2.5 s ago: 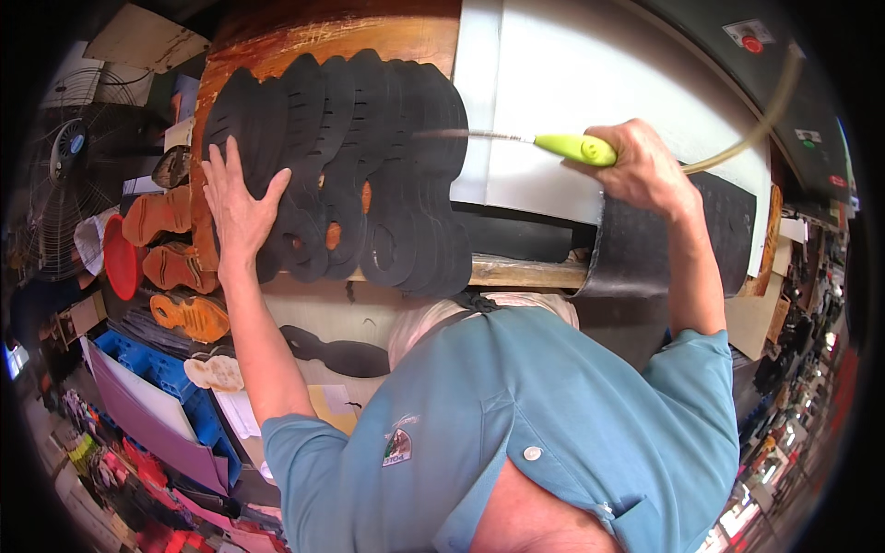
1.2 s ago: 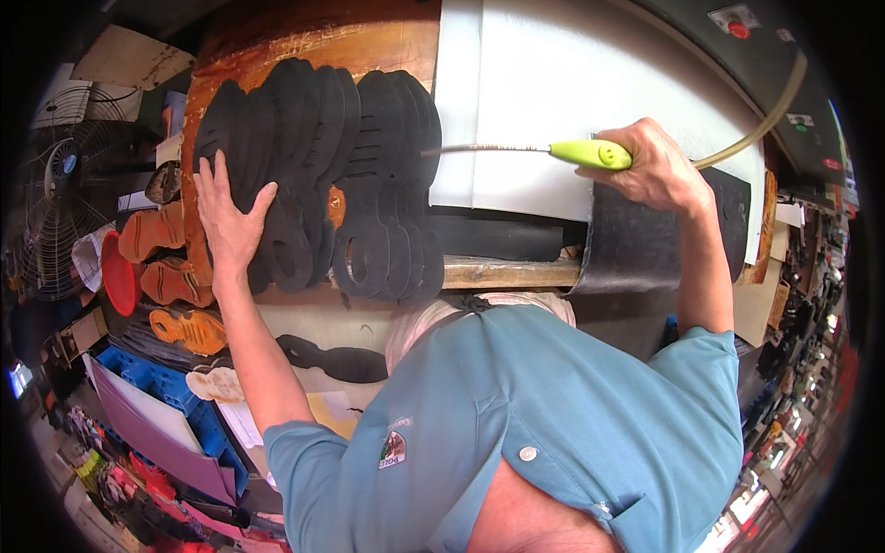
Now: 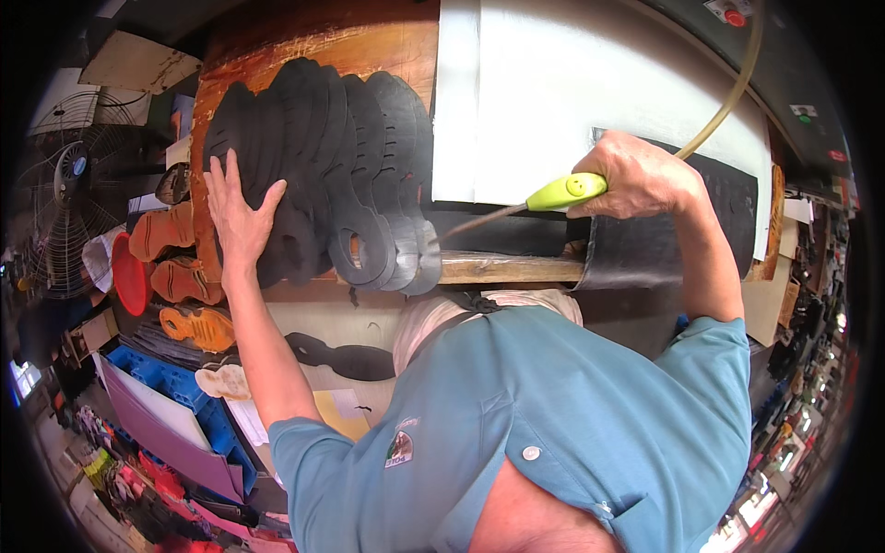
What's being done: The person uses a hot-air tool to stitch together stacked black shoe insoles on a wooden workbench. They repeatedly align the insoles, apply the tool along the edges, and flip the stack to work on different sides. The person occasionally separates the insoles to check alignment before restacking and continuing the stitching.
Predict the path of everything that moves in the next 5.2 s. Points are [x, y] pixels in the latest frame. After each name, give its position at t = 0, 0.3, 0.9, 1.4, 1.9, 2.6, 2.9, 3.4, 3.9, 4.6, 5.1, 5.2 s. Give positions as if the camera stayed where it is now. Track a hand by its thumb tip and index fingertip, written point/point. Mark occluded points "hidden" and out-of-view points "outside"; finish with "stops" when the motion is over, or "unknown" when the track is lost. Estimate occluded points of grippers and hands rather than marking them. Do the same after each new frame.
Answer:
stack of black insoles: [325, 173] [322, 172] [317, 172] [314, 175] [313, 178] [286, 175] [293, 181] [302, 173] [314, 173] stops
green-handled air tool with hose: [567, 191] [577, 182] [579, 149] [563, 144] [472, 141] [371, 166] [360, 92] [370, 80] [483, 105] [539, 194] [533, 166] [527, 178]
right hand: [576, 193]/[584, 179] [591, 187]/[603, 174] [590, 174]/[611, 165] [575, 150]/[594, 143] [492, 148]/[502, 136] [383, 178]/[388, 159] [350, 122]/[369, 105] [363, 117]/[384, 100] [486, 137]/[498, 124] [559, 214]/[564, 200] [549, 182]/[555, 169] [544, 186]/[550, 174]

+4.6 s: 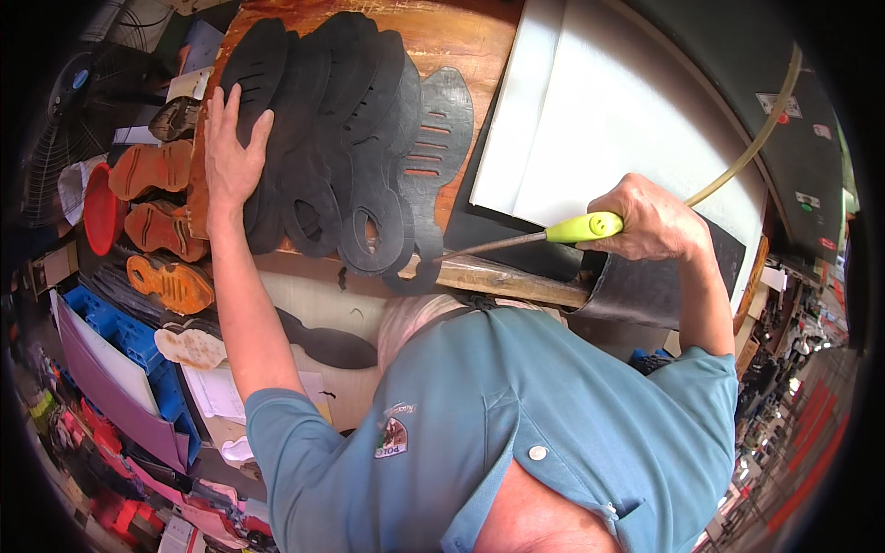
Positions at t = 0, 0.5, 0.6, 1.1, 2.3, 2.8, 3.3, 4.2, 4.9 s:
stack of black insoles: [343, 145] [347, 146] [347, 146] [348, 149] [347, 144] [368, 149] [385, 112] [370, 151] [347, 161]
green-handled air tool with hose: [585, 227] [582, 198] [572, 207] [592, 161] outside stops
left hand: [268, 114]/[237, 83] [319, 148]/[266, 89] [357, 185]/[310, 105] [336, 189]/[313, 117] [279, 146]/[245, 130] [334, 159]/[308, 128] [357, 164]/[317, 104] [359, 184]/[339, 107] [342, 189]/[326, 118]
right hand: [585, 245]/[591, 233] [582, 212]/[590, 202] [577, 215]/[583, 205] [585, 186]/[597, 178] [457, 118]/[467, 73] [403, 105]/[415, 115] [396, 111]/[393, 86] [432, 67]/[433, 52] [413, 153]/[399, 88]

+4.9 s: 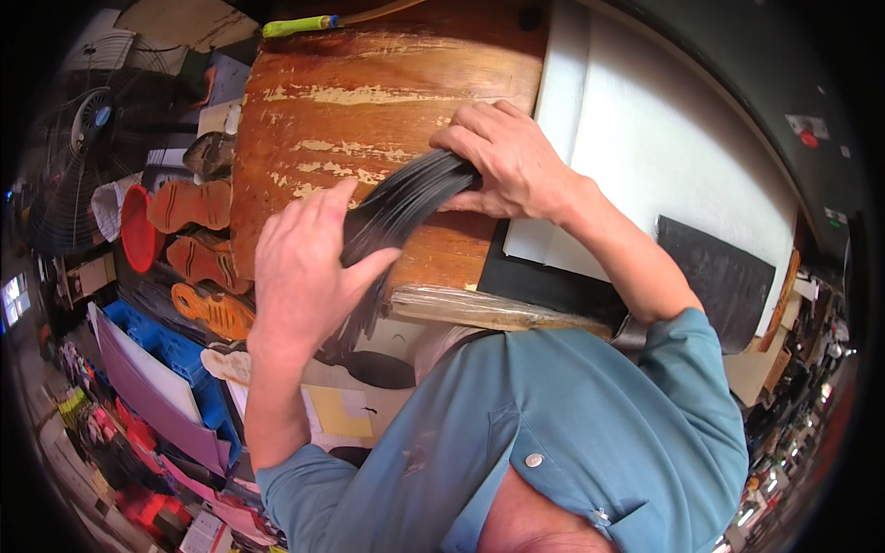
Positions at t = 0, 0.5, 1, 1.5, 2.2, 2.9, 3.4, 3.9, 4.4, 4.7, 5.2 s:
stack of black insoles: [384, 218] [389, 234] [380, 224] [389, 227] [416, 193] [416, 215] [407, 225] [400, 204] [395, 227] [377, 212] [378, 214]
left hand: [382, 247]/[360, 182] [326, 261]/[326, 242] [221, 293]/[221, 260] [312, 233]/[330, 211] [406, 249]/[382, 185] [417, 245]/[398, 168] [398, 275]/[367, 190] [366, 264]/[342, 197] [365, 278]/[332, 214] [338, 260]/[291, 202] [351, 263]/[305, 216]
right hand: [447, 204]/[429, 142] [444, 207]/[402, 142] [439, 203]/[401, 137] [442, 209]/[425, 162] [457, 192]/[442, 69] [446, 209]/[405, 127] [445, 213]/[421, 153] [456, 210]/[431, 131] [442, 222]/[438, 178] [448, 220]/[434, 160] [412, 206]/[396, 190]

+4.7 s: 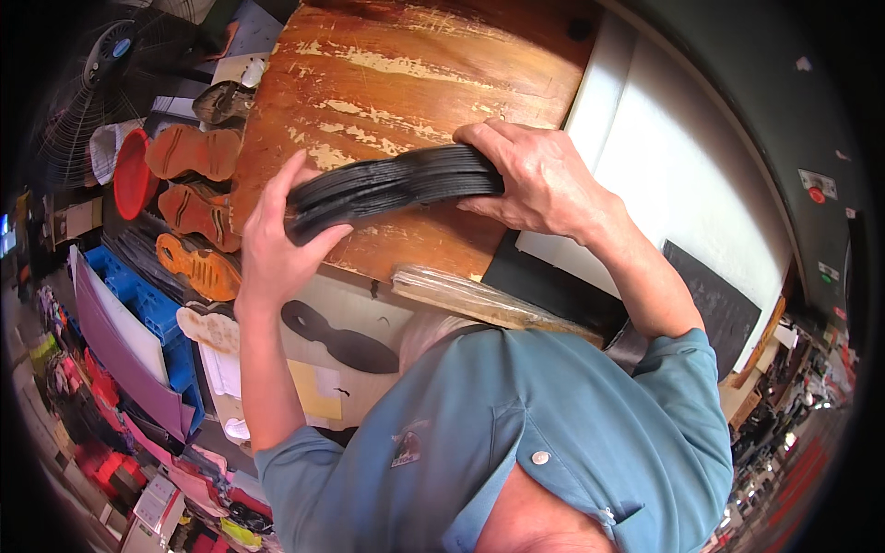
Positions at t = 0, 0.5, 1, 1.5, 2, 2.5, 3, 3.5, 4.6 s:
stack of black insoles: [397, 184] [390, 187] [420, 169] [404, 178] [420, 209] [419, 206] [414, 200] [472, 186] [499, 191]
left hand: [345, 229]/[308, 159] [356, 235]/[317, 177] [354, 231]/[329, 189] [361, 240]/[335, 191] [373, 253]/[353, 200] [367, 242]/[336, 180] [368, 233]/[343, 182] [339, 128]/[279, 64] [463, 253]/[434, 172]
right hand: [469, 205]/[466, 143] [438, 183]/[426, 164] [429, 37]/[415, 19] [447, 186]/[435, 134] [511, 240]/[471, 149] [499, 218]/[475, 129] [490, 226]/[455, 151] [493, 261]/[503, 199] [522, 283]/[523, 257]

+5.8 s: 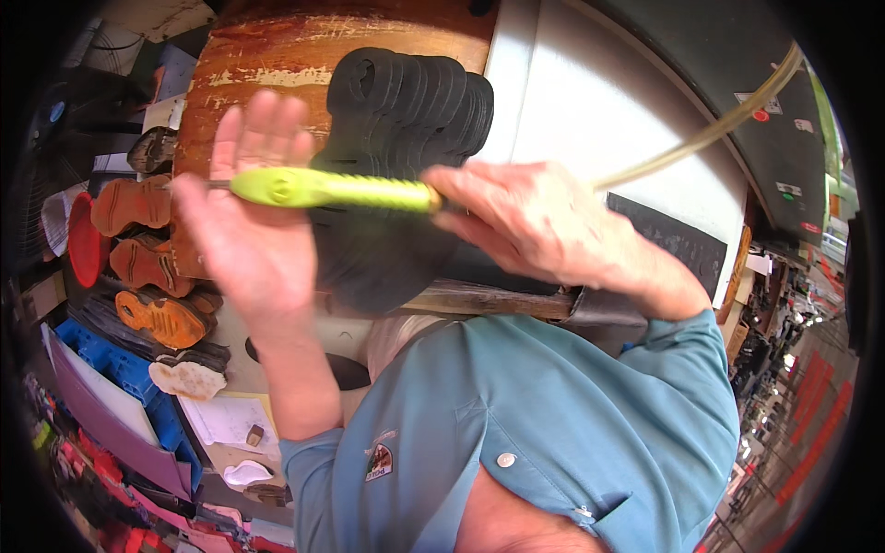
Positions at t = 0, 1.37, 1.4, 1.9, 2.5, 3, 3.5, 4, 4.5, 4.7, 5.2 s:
stack of black insoles: [398, 159] [385, 171] [387, 170] [380, 169] [374, 168] [372, 169] [372, 168] [363, 167] [357, 164] [358, 164] [351, 161]
green-handled air tool with hose: [304, 188] [581, 228] [573, 231] [576, 268] [598, 249] [596, 274] [575, 270] [607, 257] [533, 188] [496, 151] [473, 161]
left hand: [170, 202]/[234, 124] [335, 189]/[316, 143] [337, 189]/[316, 141] [341, 194]/[309, 143] [389, 234]/[357, 154] [383, 238]/[339, 151] [354, 215]/[310, 149] [311, 192]/[276, 139] [278, 173]/[256, 131] [264, 167]/[250, 130] [244, 159]/[236, 124]
right hand: [447, 227]/[433, 178] [571, 221]/[579, 216] [571, 222]/[579, 216] [572, 246]/[577, 241] [594, 237]/[598, 229] [592, 258]/[593, 250] [576, 256]/[574, 248] [602, 247]/[606, 239] [543, 189]/[543, 183] [510, 161]/[514, 154] [491, 154]/[490, 145]

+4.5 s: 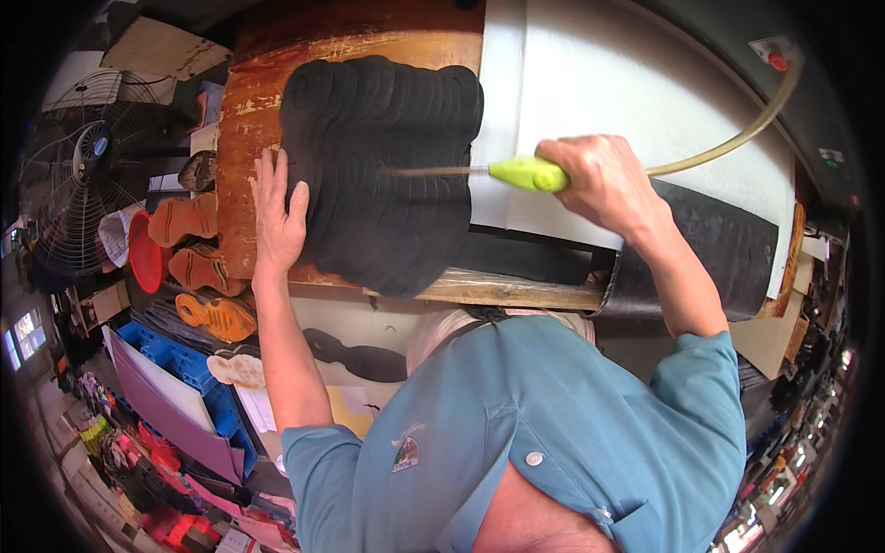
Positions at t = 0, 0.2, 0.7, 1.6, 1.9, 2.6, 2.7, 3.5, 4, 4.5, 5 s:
stack of black insoles: [380, 169] [382, 168] [377, 165] [376, 169] [380, 171] [377, 169] [377, 172] [373, 163] [362, 162] [364, 163] [371, 169]
green-handled air tool with hose: [530, 173] [492, 141] [474, 154] [533, 223] [574, 196] [605, 210] [607, 250] [504, 230] [432, 102] [471, 155] [562, 200]
left hand: [307, 184]/[286, 149] [295, 180]/[280, 148] [278, 174]/[267, 144] [300, 173]/[272, 140] [314, 178]/[288, 140] [315, 179]/[287, 139] [315, 179]/[287, 139] [284, 169]/[276, 138] [260, 171]/[262, 140] [263, 170]/[263, 140] [287, 165]/[265, 136]
right hand: [557, 174]/[555, 167] [519, 149]/[521, 141] [498, 144]/[496, 136] [556, 204]/[552, 196] [604, 209]/[592, 194] [622, 213]/[616, 204] [631, 244]/[626, 234] [539, 226]/[529, 213] [455, 111]/[454, 99] [491, 154]/[475, 144] [579, 197]/[562, 189]

